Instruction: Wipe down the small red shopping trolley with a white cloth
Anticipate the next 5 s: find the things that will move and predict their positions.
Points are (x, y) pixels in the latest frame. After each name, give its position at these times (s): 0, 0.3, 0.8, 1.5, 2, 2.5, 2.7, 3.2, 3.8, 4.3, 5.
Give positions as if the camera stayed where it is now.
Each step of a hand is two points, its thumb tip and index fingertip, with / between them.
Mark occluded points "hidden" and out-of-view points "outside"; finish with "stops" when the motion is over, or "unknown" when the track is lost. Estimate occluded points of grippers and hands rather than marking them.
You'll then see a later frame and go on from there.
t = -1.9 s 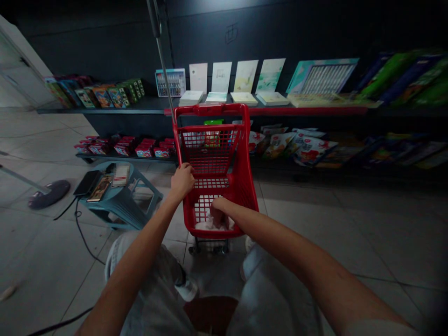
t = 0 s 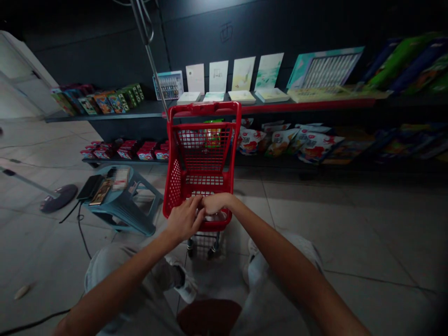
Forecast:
small red shopping trolley: (201, 175) (199, 174) (197, 173) (197, 175) (196, 173) (193, 173) (193, 175) (201, 172) (211, 170) (218, 169) (230, 169)
white cloth: (197, 214) (202, 214) (202, 211) (206, 210) (200, 195) (192, 201) (193, 200) (189, 199) (200, 185) (227, 166) (185, 200)
left hand: (203, 212)/(203, 200) (197, 206)/(196, 200) (195, 211)/(190, 215) (185, 210)/(180, 218) (174, 207)/(169, 215) (161, 209)/(156, 218) (161, 208)/(157, 216) (164, 201)/(168, 205) (191, 208)/(184, 212) (183, 203)/(178, 207) (193, 204)/(181, 207)

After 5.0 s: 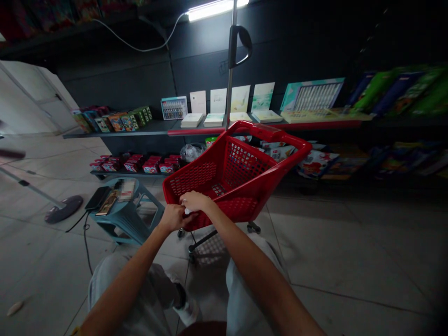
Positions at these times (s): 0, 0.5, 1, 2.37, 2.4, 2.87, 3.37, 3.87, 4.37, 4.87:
white cloth: (188, 210) (193, 205) (221, 196) (214, 201) (207, 204) (200, 206) (232, 196) (234, 188) (236, 178) (245, 161)
left hand: (195, 214)/(184, 217) (193, 217)/(185, 218) (191, 216)/(183, 219) (191, 218)/(183, 220) (192, 218)/(183, 220) (194, 217)/(185, 219) (194, 217)/(185, 219) (196, 218)/(187, 219) (191, 211)/(183, 213) (191, 200)/(185, 202)
right hand: (184, 205)/(182, 206) (192, 207)/(200, 209) (215, 193)/(217, 187) (214, 199)/(216, 202) (210, 200)/(211, 204) (203, 204)/(204, 206) (230, 192)/(234, 191) (190, 207)/(188, 210) (242, 181)/(236, 177) (255, 173)/(251, 161)

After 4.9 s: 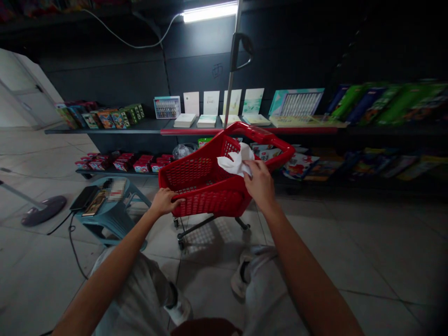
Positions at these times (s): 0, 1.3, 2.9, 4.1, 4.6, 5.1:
small red shopping trolley: (218, 177) (209, 173) (215, 173) stops
white cloth: (237, 161) (196, 188) hidden (237, 188) hidden hidden
left hand: (183, 199)/(177, 201) (180, 195)/(179, 198) (192, 202)/(189, 191) (193, 203)/(190, 192) (193, 194)/(188, 189) (193, 194)/(193, 181)
right hand: (246, 173)/(242, 161) (187, 194)/(189, 189) unknown

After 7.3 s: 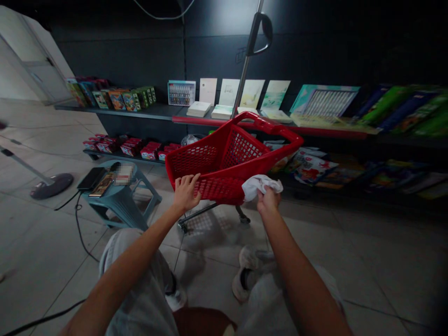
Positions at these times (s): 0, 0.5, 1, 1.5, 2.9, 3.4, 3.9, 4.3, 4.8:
small red shopping trolley: (225, 168) (228, 167) (226, 167) (216, 170) (212, 171) (217, 168) (226, 163) (219, 167) (214, 166)
white cloth: hidden (257, 165) (253, 164) (284, 161) (269, 166) (261, 173) (245, 185) (258, 171) (269, 159)
left hand: (199, 192)/(200, 174) (216, 189)/(215, 172) (208, 189)/(210, 175) (189, 174)/(190, 175) (201, 168)/(201, 172) (215, 181)/(217, 166) unknown

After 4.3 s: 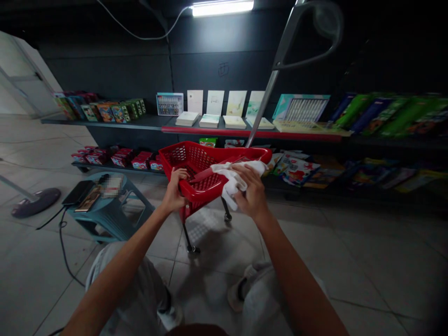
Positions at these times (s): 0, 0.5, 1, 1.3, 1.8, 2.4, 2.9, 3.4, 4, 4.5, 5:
small red shopping trolley: (203, 175) (200, 175) (193, 182) (190, 182) (195, 180) (197, 178) (200, 177) (198, 177) (197, 176) (199, 173) (202, 173)
white cloth: (238, 178) (251, 165) (242, 184) (253, 193) (254, 183) (249, 170) (170, 139) (178, 171) (222, 164) (236, 161) (256, 165)
left hand: (193, 194)/(186, 181) (180, 190)/(175, 176) (162, 188)/(157, 174) (159, 193)/(155, 177) (163, 196)/(152, 172) (210, 186)/(196, 175) (214, 189)/(198, 172) (214, 189)/(200, 171) (213, 187)/(199, 168) (208, 181)/(197, 164) (204, 181)/(194, 163)
right hand: (232, 187)/(225, 172) (251, 167)/(254, 159) (242, 189)/(240, 180) (245, 197)/(244, 186) (252, 187)/(251, 180) (249, 167)/(245, 163) (165, 144)/(161, 138) (184, 172)/(183, 175) (226, 167)/(221, 168) (243, 161)/(240, 158) (257, 170)/(264, 157)

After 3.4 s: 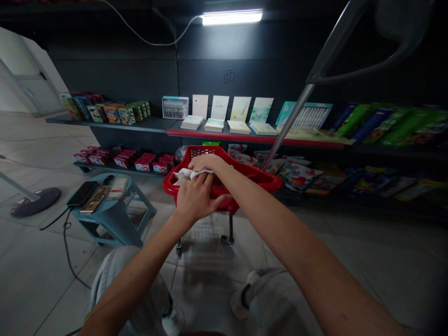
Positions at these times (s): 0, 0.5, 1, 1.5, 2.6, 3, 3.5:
white cloth: (189, 175) (232, 169) (248, 167) (268, 171) (288, 159) (232, 166) (206, 178)
left hand: (229, 194)/(213, 176) (227, 192)/(213, 173) (222, 186)/(210, 168) (217, 186)/(207, 167) (183, 172)/(189, 166) (212, 188)/(216, 182) (194, 179)/(192, 179)
right hand: (195, 176)/(194, 179) (236, 172)/(230, 173) (255, 167)/(252, 163) (270, 177)/(277, 163) (280, 161)/(278, 149) (235, 167)/(233, 156) (207, 180)/(202, 176)

